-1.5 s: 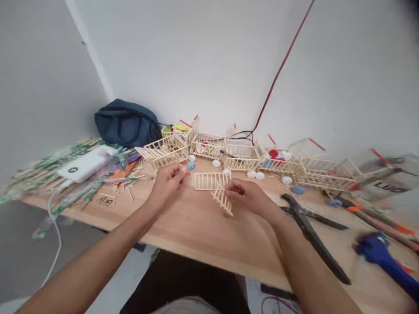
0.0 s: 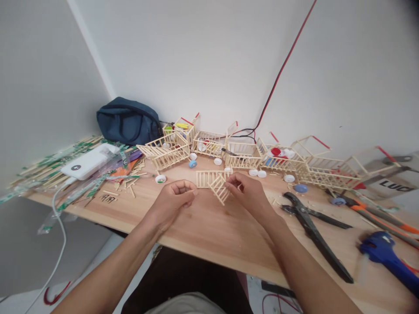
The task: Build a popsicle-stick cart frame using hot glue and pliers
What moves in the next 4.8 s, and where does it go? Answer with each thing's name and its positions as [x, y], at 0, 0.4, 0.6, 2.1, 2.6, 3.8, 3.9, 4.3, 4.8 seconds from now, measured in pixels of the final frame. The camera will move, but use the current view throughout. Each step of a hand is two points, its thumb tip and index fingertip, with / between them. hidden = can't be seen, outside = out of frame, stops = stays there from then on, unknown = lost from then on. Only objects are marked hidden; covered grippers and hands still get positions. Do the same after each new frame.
short wooden stick ladder panel: [221, 189] [220, 189] [220, 189] [221, 189] [221, 189] [221, 189] [221, 188] [215, 189] [210, 194]
right hand: [228, 184]/[228, 187] [228, 185]/[228, 187] [227, 185]/[228, 187] [228, 185]/[229, 187] [228, 185]/[229, 187] [229, 184]/[229, 187] [230, 184]/[229, 186] [224, 186]/[225, 188] [218, 188]/[220, 191]

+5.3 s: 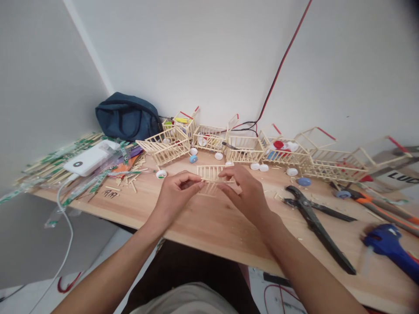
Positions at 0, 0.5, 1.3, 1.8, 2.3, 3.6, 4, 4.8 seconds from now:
short wooden stick ladder panel: [210, 186] [209, 182] [210, 176] [213, 179] [213, 179] [204, 172] [212, 174] [214, 175]
left hand: [206, 184]/[203, 183] [199, 177]/[197, 176] [217, 188]/[216, 180] [212, 184]/[212, 178] [215, 183]/[212, 183] [205, 174]/[200, 176] [206, 164]/[212, 178] [210, 173]/[207, 171]
right hand: [221, 183]/[221, 179] [234, 172]/[224, 180] [221, 180]/[220, 180] [222, 181]/[221, 182] [223, 181]/[223, 175] [230, 177]/[225, 165] [227, 180]/[222, 178] [225, 175]/[227, 182]

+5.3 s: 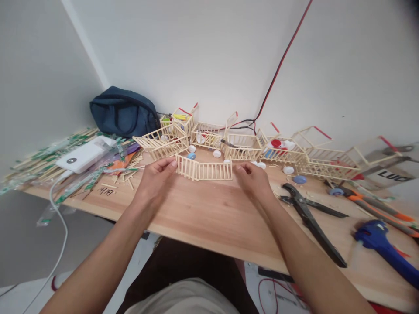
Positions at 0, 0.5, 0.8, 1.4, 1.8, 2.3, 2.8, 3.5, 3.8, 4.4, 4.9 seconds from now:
short wooden stick ladder panel: [187, 168] [186, 168] [186, 169] [194, 163] [214, 159] [217, 166] [212, 170] [206, 168] [206, 169] [205, 192] [208, 192]
long wooden stick ladder panel: [215, 172] [213, 171] [214, 172] [235, 150] [247, 160] [247, 161] [241, 166] [239, 167] stops
left hand: [182, 162]/[181, 161] [180, 164]/[180, 164] [180, 164]/[180, 164] [191, 157]/[189, 159] [214, 152]/[212, 156] [217, 158]/[213, 161] [215, 161]/[214, 163] [215, 162]/[214, 161] [217, 163]/[217, 166] [207, 156]/[208, 162] [201, 198]/[213, 196]
right hand: [239, 167]/[236, 171] [230, 169]/[232, 175] [232, 170]/[235, 174] [254, 158]/[256, 164] [267, 166]/[268, 177] [266, 170]/[266, 178] [263, 172]/[263, 180] [260, 174]/[260, 182] stops

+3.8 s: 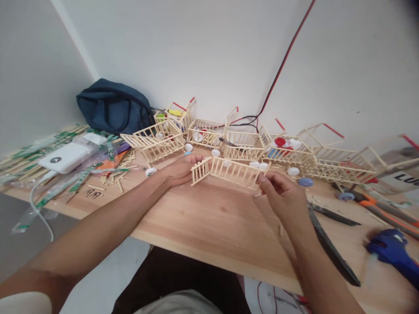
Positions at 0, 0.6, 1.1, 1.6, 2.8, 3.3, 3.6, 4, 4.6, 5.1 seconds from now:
short wooden stick ladder panel: [201, 171] [200, 196] [203, 196] [205, 195] hidden [200, 167] [199, 166] [195, 164] [196, 166] [198, 166]
long wooden stick ladder panel: [235, 173] [234, 175] [235, 173] [236, 173] [235, 171] [231, 174] [229, 174] [222, 176] [219, 180] [219, 181]
left hand: [213, 165]/[213, 168] [203, 157]/[204, 163] [195, 203]/[209, 200] [195, 193]/[201, 192] unknown
right hand: [261, 178]/[260, 184] [257, 179]/[258, 187] [259, 178]/[260, 186] [260, 178]/[260, 186] [260, 178]/[259, 180] [254, 180]/[254, 183] [251, 181]/[251, 183] [242, 188]/[245, 190] [234, 195]/[236, 195] [231, 198]/[234, 199]

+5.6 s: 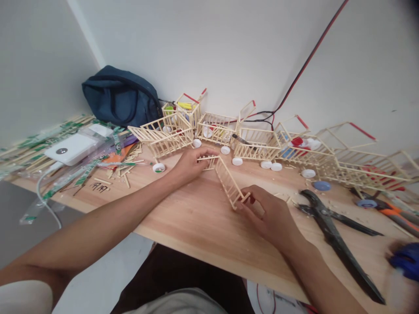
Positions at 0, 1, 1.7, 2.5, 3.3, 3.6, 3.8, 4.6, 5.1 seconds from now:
short wooden stick ladder panel: [208, 163] [209, 163] [210, 165] [211, 165] [212, 165] [213, 164] [216, 165] [219, 169] [219, 169]
long wooden stick ladder panel: [228, 182] [229, 182] [229, 184] [230, 186] [229, 186] [229, 185] [230, 188] [232, 194] [234, 194]
left hand: [213, 162]/[220, 157] [212, 162]/[222, 157] [211, 162]/[222, 158] [213, 164]/[223, 158] [212, 163]/[225, 157] [212, 163]/[226, 158] [216, 163]/[229, 159] [220, 167]/[235, 165] [221, 168]/[235, 166]
right hand: [241, 204]/[239, 200] [242, 170]/[237, 169] [228, 171]/[235, 177] [234, 175]/[246, 183] [232, 175]/[243, 182] [233, 175]/[244, 182] [236, 177]/[248, 184] [247, 163]/[248, 175] [244, 171]/[238, 172]

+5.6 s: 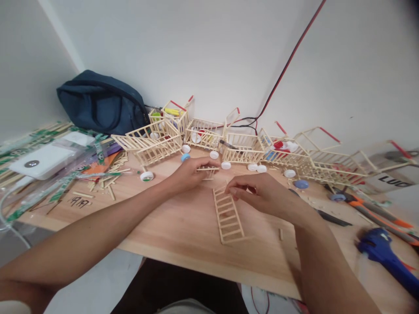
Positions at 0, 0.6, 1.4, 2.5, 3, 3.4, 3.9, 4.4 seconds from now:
short wooden stick ladder panel: [209, 174] [196, 177] [212, 191] [214, 168] [210, 172] [209, 173] [211, 175] [211, 177]
long wooden stick ladder panel: [228, 215] [223, 215] [213, 216] stops
left hand: [213, 173]/[220, 168] [201, 166]/[206, 164] [222, 185]/[216, 190] [217, 174]/[218, 169] [215, 172]/[210, 176] [213, 173]/[210, 179] [214, 169]/[207, 175] [215, 169]/[206, 174]
right hand: [232, 191]/[228, 197] [225, 187]/[219, 192] [229, 172]/[221, 181] [234, 163]/[225, 163] [226, 168]/[218, 168] stops

